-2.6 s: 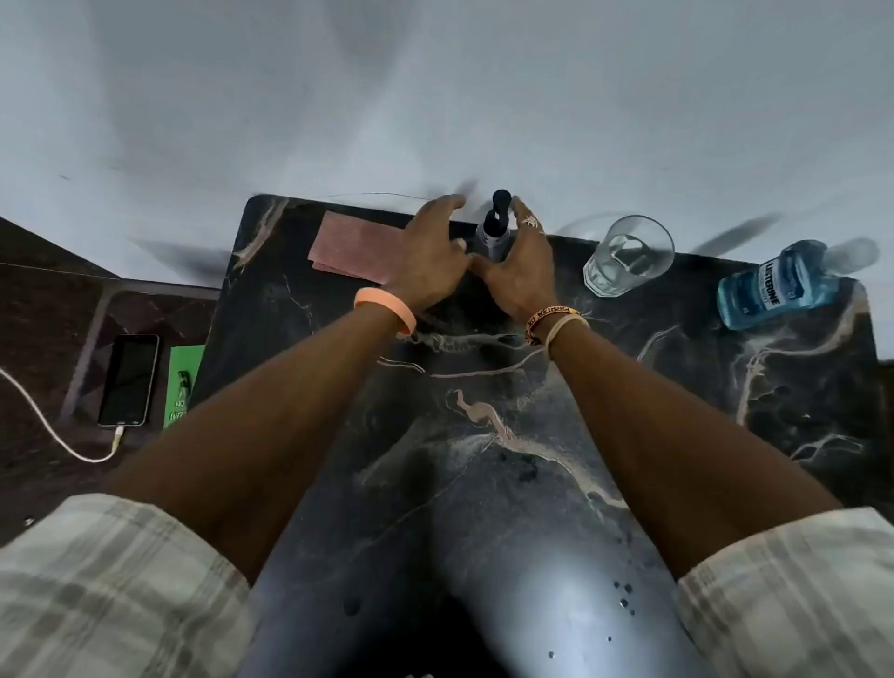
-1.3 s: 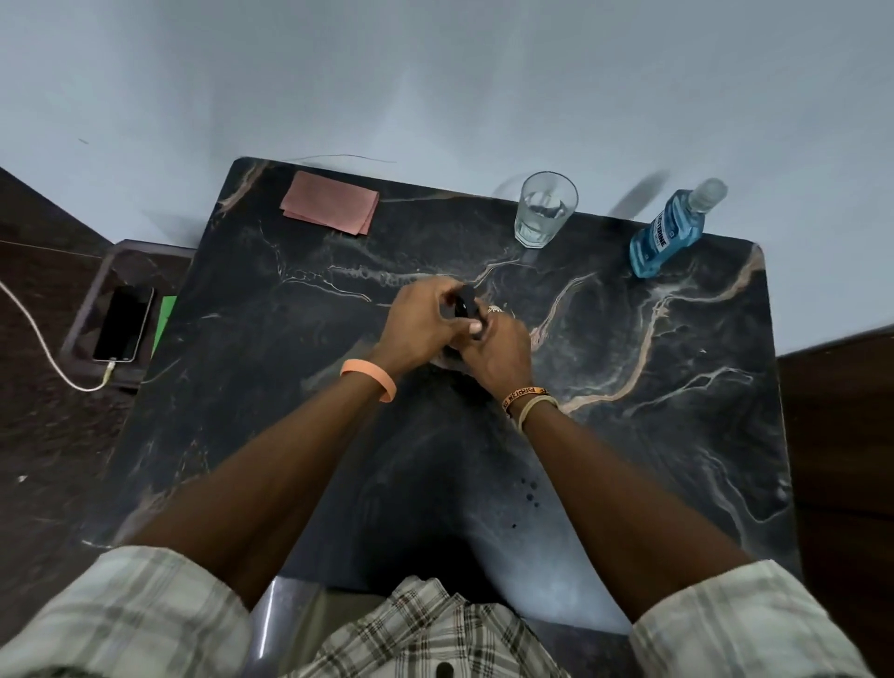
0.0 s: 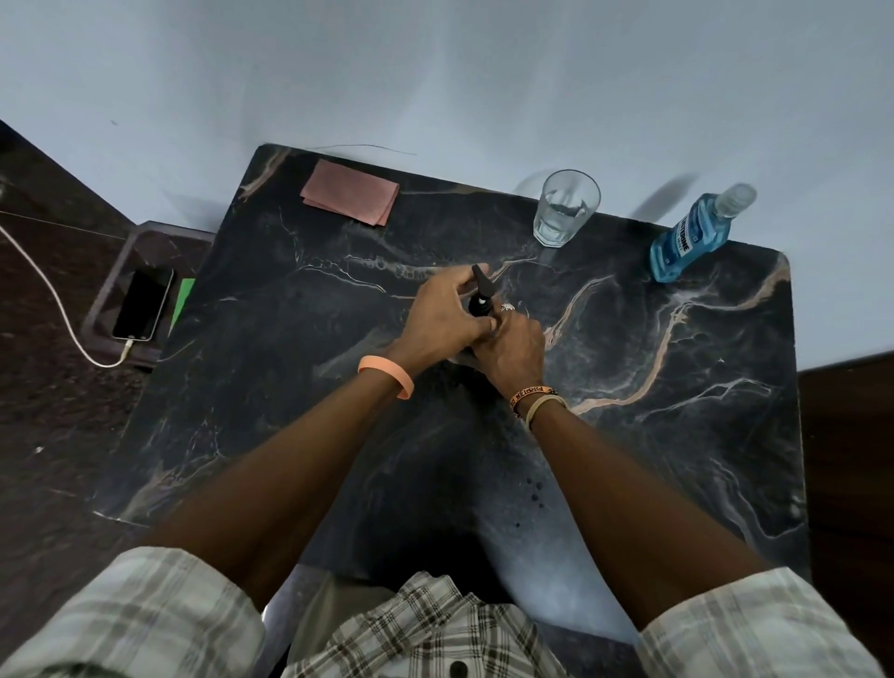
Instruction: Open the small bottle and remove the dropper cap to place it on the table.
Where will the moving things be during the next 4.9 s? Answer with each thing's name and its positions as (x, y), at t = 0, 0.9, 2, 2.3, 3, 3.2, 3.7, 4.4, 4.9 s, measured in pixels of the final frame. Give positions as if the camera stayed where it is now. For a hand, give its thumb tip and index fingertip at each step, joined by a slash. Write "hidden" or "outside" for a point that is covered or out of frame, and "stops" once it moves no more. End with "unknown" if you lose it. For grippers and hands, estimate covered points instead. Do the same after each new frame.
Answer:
small clear plastic bottle: (471, 348) (474, 336) (468, 341) (476, 330) (473, 334) (476, 332) (469, 338) (466, 343) (470, 328)
black dropper cap with white tube: (481, 296) (481, 300) (479, 295) (479, 297) (484, 291) (480, 301) (482, 297) (481, 294) (480, 276)
left hand: (493, 326)/(486, 280) (490, 327)/(496, 284) (495, 325)/(489, 259) (484, 323)/(487, 270) (495, 316)/(489, 292) (487, 326)/(499, 300) (489, 325)/(488, 303) (492, 326)/(485, 300) (503, 301)/(481, 273)
right hand: (475, 322)/(483, 317) (464, 320)/(482, 323) (464, 316)/(483, 311) (463, 315)/(480, 305) (462, 320)/(480, 315) (461, 318)/(485, 325) (462, 320)/(480, 315) (462, 317)/(482, 300) (453, 340)/(486, 297)

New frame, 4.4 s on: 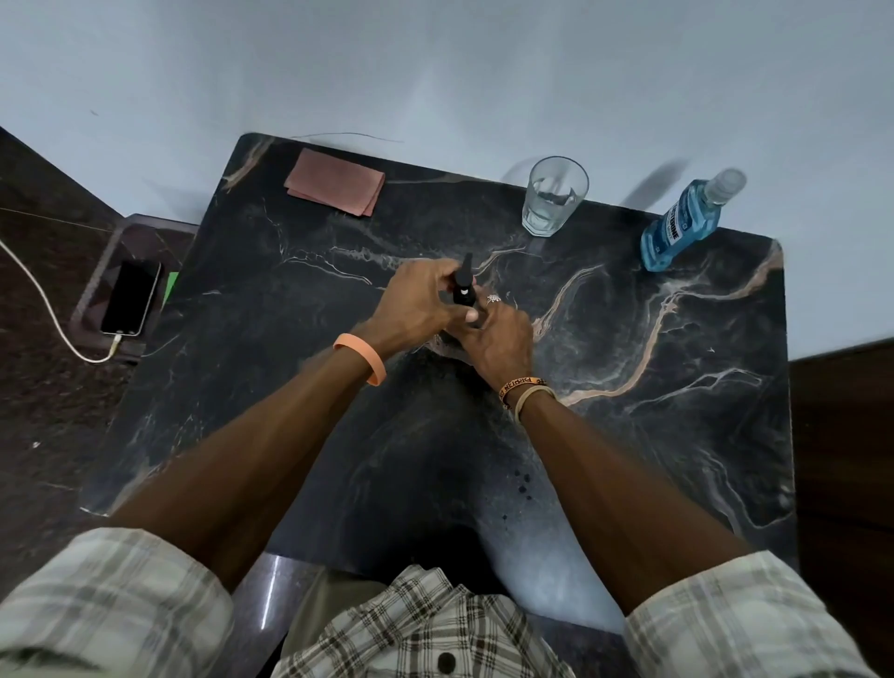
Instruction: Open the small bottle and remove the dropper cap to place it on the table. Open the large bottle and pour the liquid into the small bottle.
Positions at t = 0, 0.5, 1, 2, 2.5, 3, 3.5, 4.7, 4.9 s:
small clear plastic bottle: (453, 335) (456, 321) (464, 310) stops
black dropper cap with white tube: (464, 287) (461, 267) (343, 284) (318, 366) (319, 361) (320, 357) stops
large blue mouthwash bottle: (680, 226) (680, 226) (680, 226) (680, 226) (680, 226) (702, 220) (726, 309) (710, 431) (710, 432)
translucent white screw cap: (726, 186) (726, 186) (726, 186) (726, 186) (726, 186) (728, 186) (767, 282) (746, 411) (750, 413)
left hand: (476, 319)/(470, 293) (485, 293)/(463, 265) (353, 298)/(325, 278) (340, 386)/(324, 350) (558, 232)/(550, 178) (726, 167)/(729, 203) (760, 261)/(729, 288) (723, 421)/(768, 397) (729, 405)/(774, 396)
right hand: (447, 310)/(468, 292) (438, 333)/(471, 289) (363, 363)/(376, 342) (355, 383)/(347, 359) (653, 201)/(707, 175) (664, 219)/(703, 209) (710, 297)/(737, 292) (707, 409)/(715, 403) (707, 404)/(718, 398)

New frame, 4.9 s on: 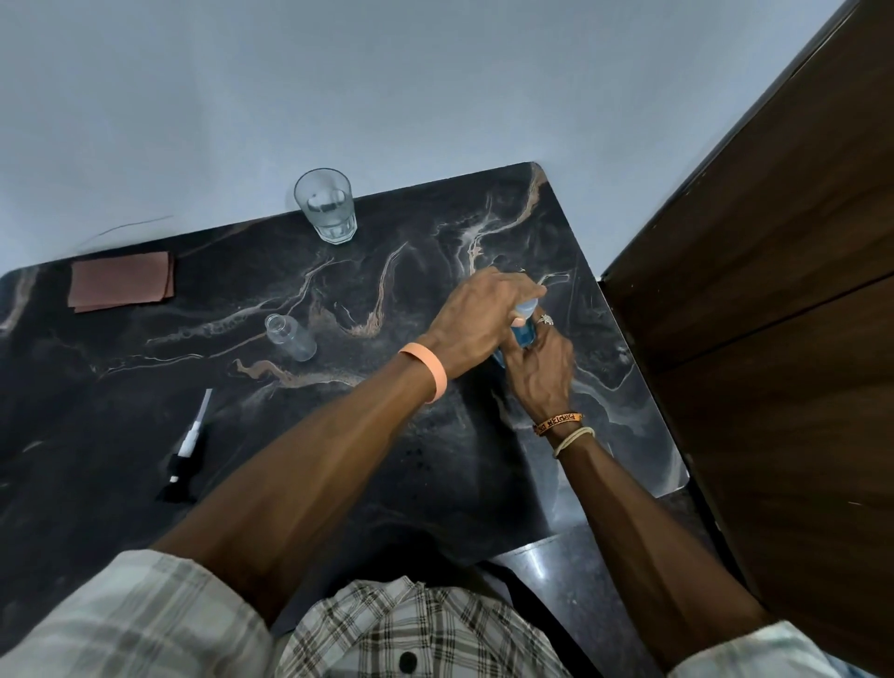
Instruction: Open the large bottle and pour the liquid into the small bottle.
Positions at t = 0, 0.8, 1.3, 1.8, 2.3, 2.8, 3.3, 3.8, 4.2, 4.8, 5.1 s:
large blue mouthwash bottle: (520, 335) (522, 336) (522, 333) (508, 335) (521, 338) (514, 337) (510, 332) (505, 329) stops
translucent white screw cap: (525, 306) hidden hidden hidden hidden hidden (514, 298) stops
left hand: (512, 308)/(538, 284) (527, 308)/(547, 298) (519, 314)/(546, 303) (533, 310)/(524, 280) (548, 302)/(523, 286) (544, 274)/(507, 303) (501, 316)/(526, 279) (505, 318)/(521, 270) (502, 322)/(526, 273) (495, 325)/(528, 275) (487, 319)/(525, 269)
right hand: (499, 315)/(515, 306) (502, 325)/(518, 330) (498, 324)/(520, 325) (500, 319)/(518, 319) (498, 325)/(523, 335) (496, 324)/(514, 327) (488, 317)/(513, 309) (491, 313)/(517, 300) stops

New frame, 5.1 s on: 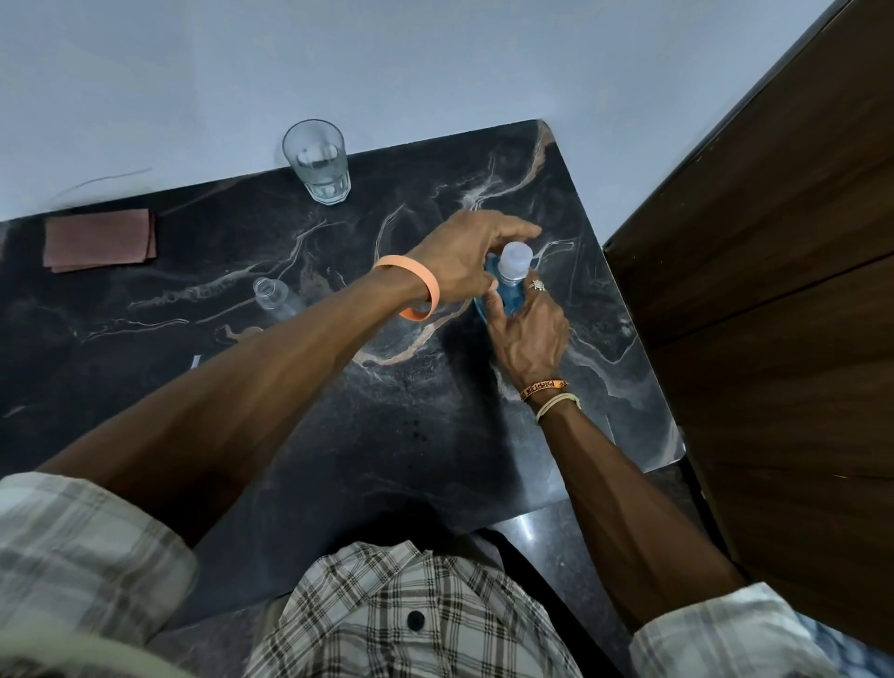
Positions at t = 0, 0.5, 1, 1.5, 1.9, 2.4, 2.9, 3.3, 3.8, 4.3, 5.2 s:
translucent white screw cap: (515, 259) (514, 260) (516, 261) (516, 257) (527, 253) (479, 238) (516, 372) (526, 383) (523, 389) (519, 389) (510, 387)
left hand: (488, 287)/(530, 234) (506, 290)/(522, 240) (500, 285)/(537, 242) (511, 282)/(520, 246) (524, 277)/(527, 241) (486, 267)/(476, 221) (504, 385)/(513, 358) (496, 407)/(519, 371) (489, 411)/(514, 376) (446, 362)/(450, 351) (286, 309)/(272, 274)
right hand: (490, 280)/(519, 265) (490, 282)/(520, 265) (491, 282)/(518, 270) (486, 281)/(517, 267) (484, 284)/(517, 268) (497, 298)/(552, 258) (499, 380)/(511, 362) (516, 387)/(518, 374) (515, 401)/(529, 372) (471, 388)/(489, 346) (287, 302)/(272, 276)

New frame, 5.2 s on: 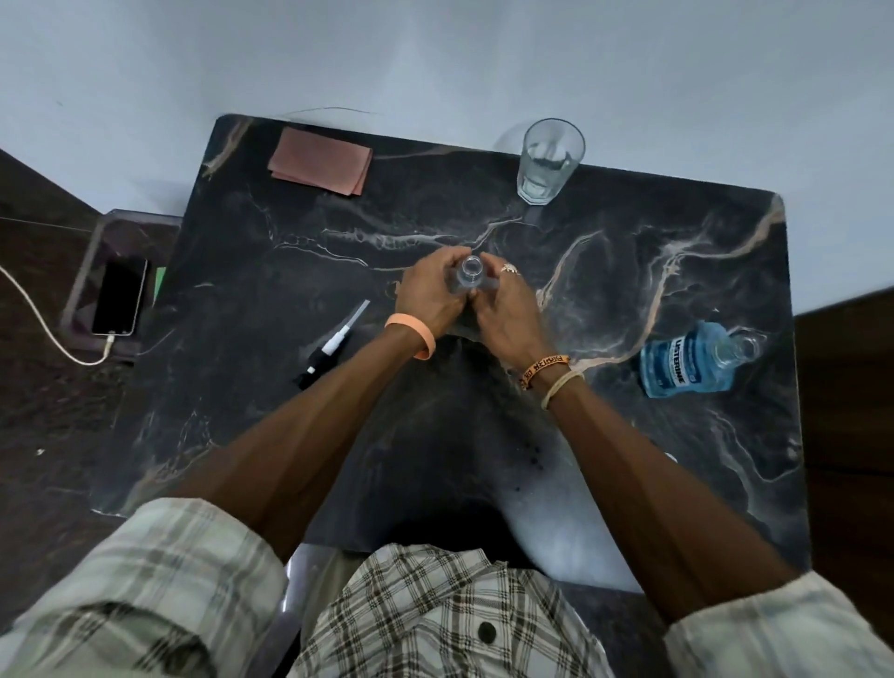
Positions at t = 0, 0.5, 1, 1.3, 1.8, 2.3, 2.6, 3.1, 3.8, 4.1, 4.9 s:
small clear plastic bottle: (469, 275) (577, 309) (626, 338) (619, 340) (602, 192) outside outside outside outside outside outside
large blue mouthwash bottle: (693, 361) (693, 361) (691, 361) (687, 358) (725, 253) outside outside outside outside outside outside
left hand: (468, 293)/(469, 256) (593, 333)/(579, 291) (629, 368)/(627, 319) (622, 371)/(617, 322) (613, 222)/(593, 163) outside outside outside outside outside outside
right hand: (479, 290)/(473, 259) (636, 328)/(678, 297) (674, 365)/(741, 350) (659, 367)/(696, 358) (711, 264)/(746, 237) outside outside outside outside outside outside

